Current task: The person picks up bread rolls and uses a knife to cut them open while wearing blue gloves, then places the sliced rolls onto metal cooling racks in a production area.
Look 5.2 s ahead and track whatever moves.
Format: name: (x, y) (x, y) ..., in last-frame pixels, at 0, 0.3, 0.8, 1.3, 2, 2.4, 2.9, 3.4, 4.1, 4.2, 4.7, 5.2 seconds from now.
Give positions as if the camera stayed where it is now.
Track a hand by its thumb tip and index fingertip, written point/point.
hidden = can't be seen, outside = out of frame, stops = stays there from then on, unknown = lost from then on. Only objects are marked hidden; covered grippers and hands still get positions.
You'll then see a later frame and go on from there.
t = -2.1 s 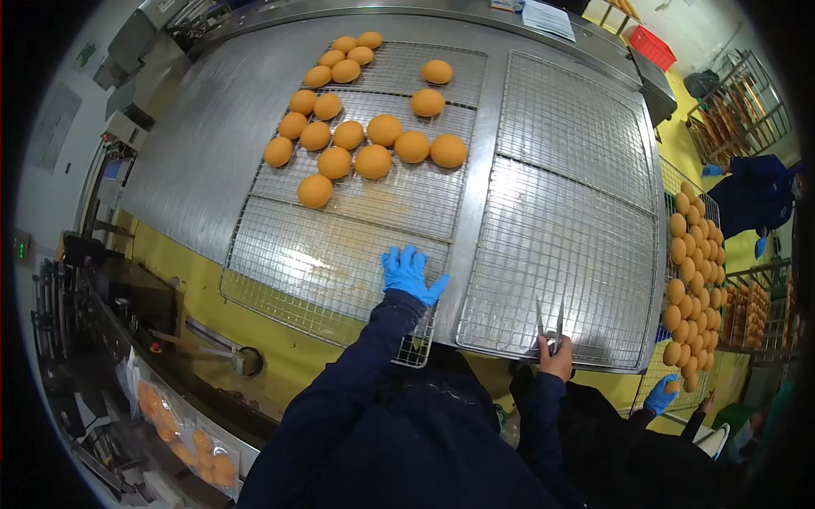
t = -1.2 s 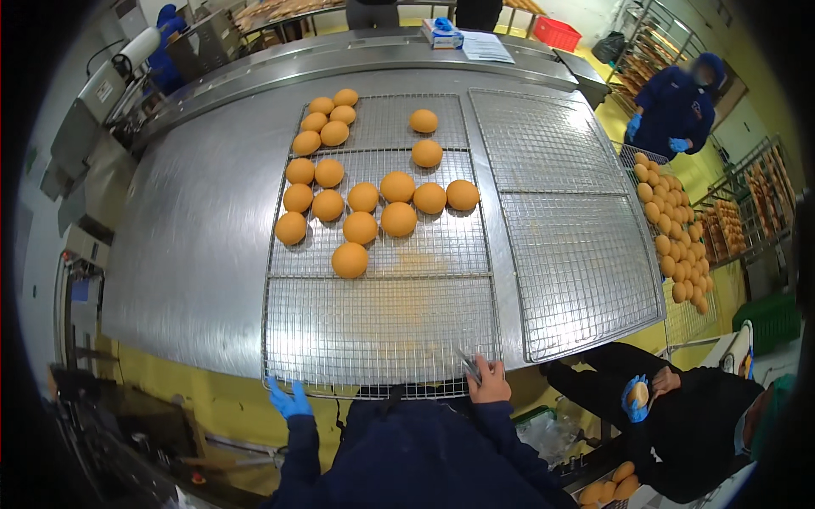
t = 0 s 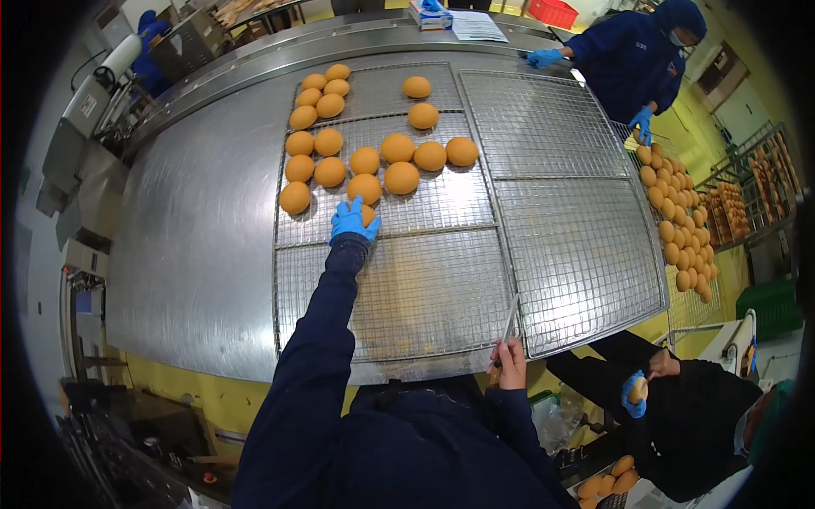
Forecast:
small black-handled knife: (506, 333) (507, 311) (409, 290) (378, 310) (423, 334) (469, 280) (532, 306) (531, 284) (615, 312) (605, 312) (534, 284) (553, 307)
round golden bread roll: (362, 216) (369, 227) (275, 339) (273, 360) (309, 364) (362, 327) (439, 299) (463, 311) (555, 335) stops
left hand: (377, 222)/(357, 202) (341, 207)/(368, 204) (239, 339)/(270, 268) (258, 359)/(271, 287) (326, 367)/(308, 293) (333, 327)/(349, 249) (378, 274)/(434, 239) (439, 294)/(452, 260) (559, 351)/(566, 316) (544, 333)/(543, 299) (433, 295)/(420, 275) (356, 203)/(345, 175)
right hand: (504, 345)/(499, 343) (503, 317)/(498, 321) (378, 279)/(387, 283) (340, 319)/(354, 322) (393, 334)/(412, 341) (446, 275)/(463, 286) (488, 327)/(509, 319) (486, 287)/(505, 283) (612, 309)/(606, 319) (603, 312)/(595, 322) (527, 279)/(530, 288) (543, 298)/(546, 306)

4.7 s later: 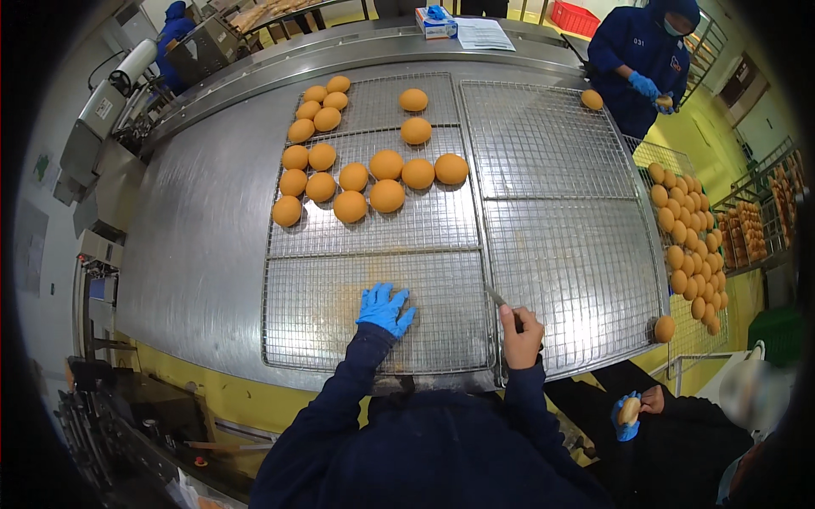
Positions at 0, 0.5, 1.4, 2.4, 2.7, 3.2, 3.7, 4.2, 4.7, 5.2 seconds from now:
small black-handled knife: (509, 314) (526, 340) (498, 434) (371, 378) (348, 372) (335, 364) (340, 380) (330, 371) (341, 386) (341, 380)
round golden bread roll: (350, 206) (343, 204) (400, 225) (224, 387) (208, 385) (206, 382) (214, 391) (223, 382) (216, 383) (213, 382)
left hand: (414, 313)/(404, 291) (350, 216)/(341, 188) (408, 232)/(405, 205) (221, 354)/(266, 316) (209, 355)/(248, 315) (207, 350)/(243, 313) (226, 367)/(261, 318) (262, 375)/(265, 316) (281, 379)/(256, 333) (280, 377)/(253, 333)
right hand: (501, 309)/(506, 318) (515, 331)/(519, 338) (496, 423)/(492, 429) (345, 362)/(359, 368) (321, 365)/(333, 370) (315, 371)/(328, 376) (310, 369)/(324, 374) (310, 364)/(327, 374) (321, 377)/(337, 390) (322, 368)/(338, 383)

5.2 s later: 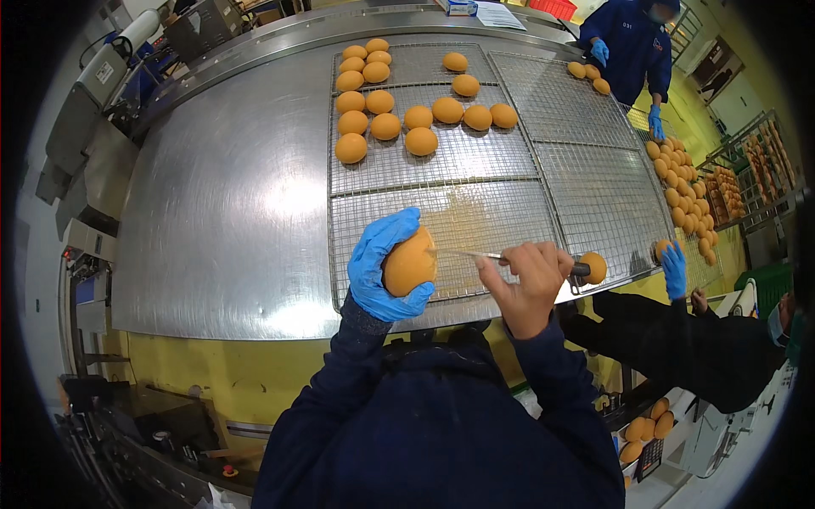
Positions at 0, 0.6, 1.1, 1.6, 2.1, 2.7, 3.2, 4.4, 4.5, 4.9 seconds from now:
small black-handled knife: (509, 260) (510, 258) (537, 298) (590, 335) (567, 339) (547, 296) (629, 314) (635, 305) (629, 291) (579, 228)
round golden bread roll: (410, 261) (419, 270) (410, 254) (453, 265) (534, 279) (505, 267) (576, 240) (592, 238) stops
round golden bread roll: (476, 118) (476, 118) (476, 118) (476, 118) (476, 118) (476, 118) (476, 118) hidden hidden (511, 217)
round golden bread roll: (503, 116) (503, 116) (503, 116) (503, 116) (503, 116) (503, 116) (503, 116) (511, 135) (522, 161) (462, 201)
left hand: (433, 279)/(411, 221) (441, 296)/(418, 231) (377, 235)/(420, 224) (438, 239)/(482, 245) (508, 239)/(550, 245) (473, 236)/(507, 226) (584, 252)/(579, 223) (520, 147)/(484, 130) (528, 176)/(491, 152) (420, 212)/(478, 182)
right hand: (483, 255)/(506, 265) (486, 255)/(503, 267) (523, 284)/(527, 300) (588, 322)/(593, 324) (560, 316)/(567, 325) (539, 276)/(551, 286) (627, 309)/(625, 316) (633, 296)/(630, 306) (626, 284)/(624, 294) (572, 230)/(578, 235)

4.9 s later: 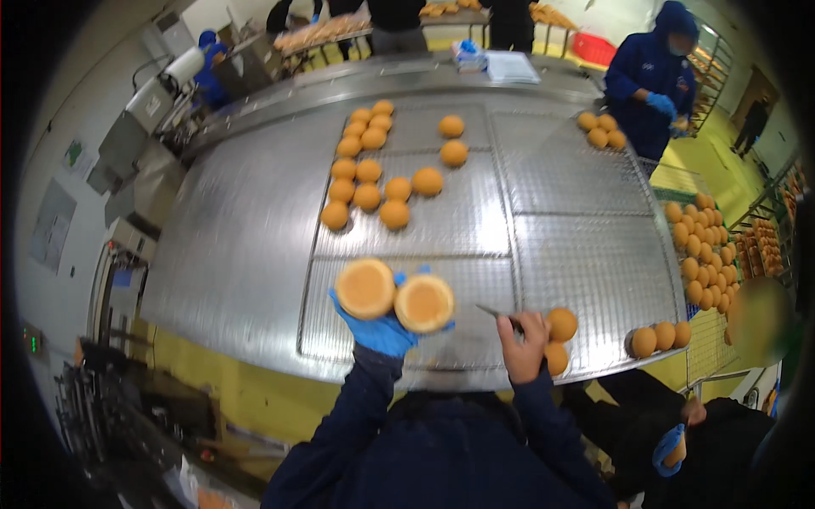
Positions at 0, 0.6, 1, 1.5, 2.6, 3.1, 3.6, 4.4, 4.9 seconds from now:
small black-handled knife: (512, 321) (448, 324) (431, 317) (435, 346) (596, 362) (590, 327) (474, 305) (428, 285) (418, 300)
round golden bread roll: (424, 304) (345, 320) (342, 314) (349, 314) hidden (559, 285) stops
round golden bread roll: (365, 288) (272, 312) (272, 302) (280, 298) (572, 282) (519, 268) (397, 309) (348, 296) (337, 299)
left hand: (339, 291)/(395, 268) (258, 305)/(314, 286) (251, 303)/(303, 270) (259, 296)/(308, 262) (574, 302)/(555, 275) (505, 286)/(507, 249) (355, 308)/(395, 272) (327, 289)/(368, 260) (322, 299)/(359, 261)
right hand: (501, 323)/(510, 328) (413, 316)/(428, 319) (409, 327)/(422, 336) (413, 337)/(431, 342) (590, 355)/(590, 367) (581, 323)/(582, 334) (441, 308)/(460, 307) (389, 307)/(407, 303) (385, 301)/(404, 302)

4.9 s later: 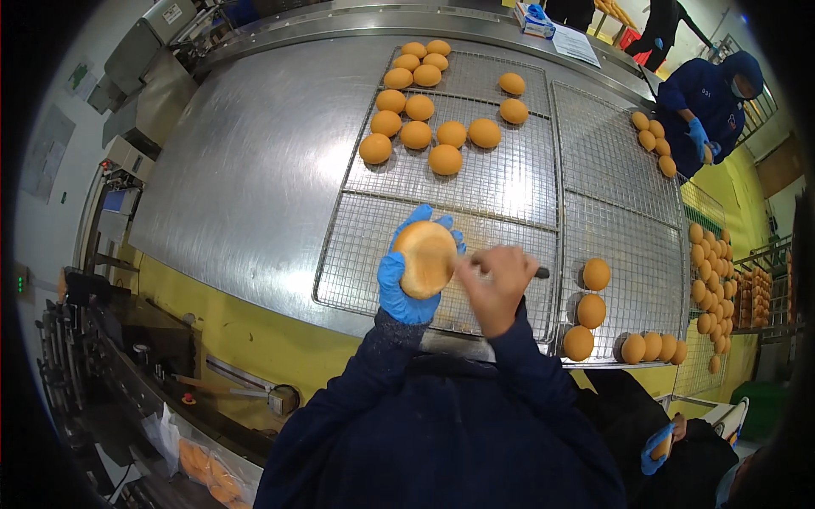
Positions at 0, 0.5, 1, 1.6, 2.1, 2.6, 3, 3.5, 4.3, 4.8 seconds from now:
small black-handled knife: (490, 267) (495, 273) (514, 261) (552, 322) (584, 371) (573, 323) (580, 342) (561, 359) (563, 335) (582, 336)
round golden bread roll: (424, 258) (426, 257) (452, 266) (520, 261) (560, 244) (589, 231) (591, 235) (587, 240) stops
left hand: (389, 252)/(426, 210) (379, 234)/(429, 216) (416, 232)/(461, 234) (525, 270)/(511, 236) (606, 265)/(597, 234) (592, 283)/(586, 249) (585, 283)/(591, 242) (588, 293)/(585, 257) (581, 294)/(584, 259) (546, 198)/(528, 167)
right hand: (452, 261)/(472, 266) (461, 271)/(483, 274) (479, 257)/(503, 259) (549, 317)/(553, 331) (580, 364)/(579, 369) (574, 322)/(587, 309) (578, 340)/(586, 334) (558, 358)/(569, 338) (558, 337)/(572, 317) (579, 335)/(588, 322)

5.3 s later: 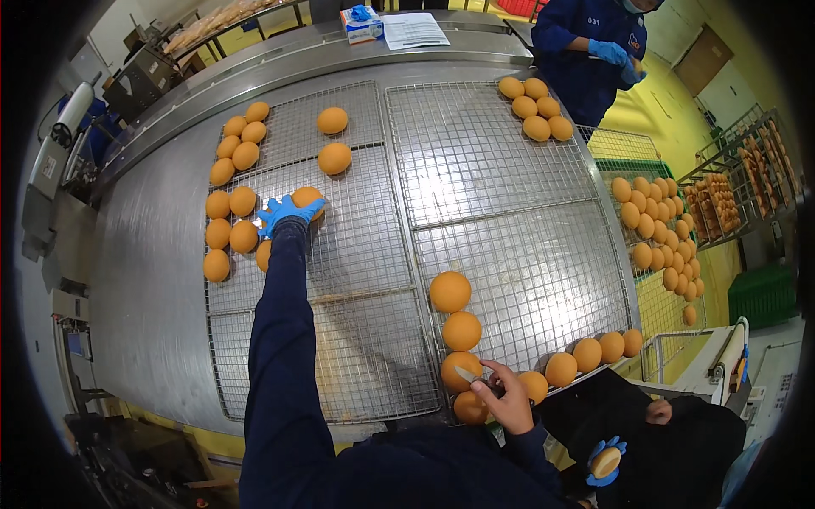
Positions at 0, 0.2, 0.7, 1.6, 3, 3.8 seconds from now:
small black-handled knife: (484, 386) (485, 386) (480, 410) (317, 403) (323, 434) (307, 459)
round golden bread roll: (288, 215) (294, 212) (310, 206) (223, 425) (214, 417) (219, 448)
round golden bread roll: (307, 202) (312, 200) (277, 184) (168, 420) (167, 425) (167, 439)
left hand: (325, 203)/(288, 199) (332, 207)/(293, 197) (250, 188)/(284, 178) (168, 410)/(191, 395) (162, 428)/(177, 384) (164, 420)/(190, 414)
right hand: (473, 388)/(485, 364) (473, 388)/(485, 366) (467, 413)/(483, 392) (296, 410)/(315, 414) (303, 431)/(316, 438) (290, 453)/(306, 458)

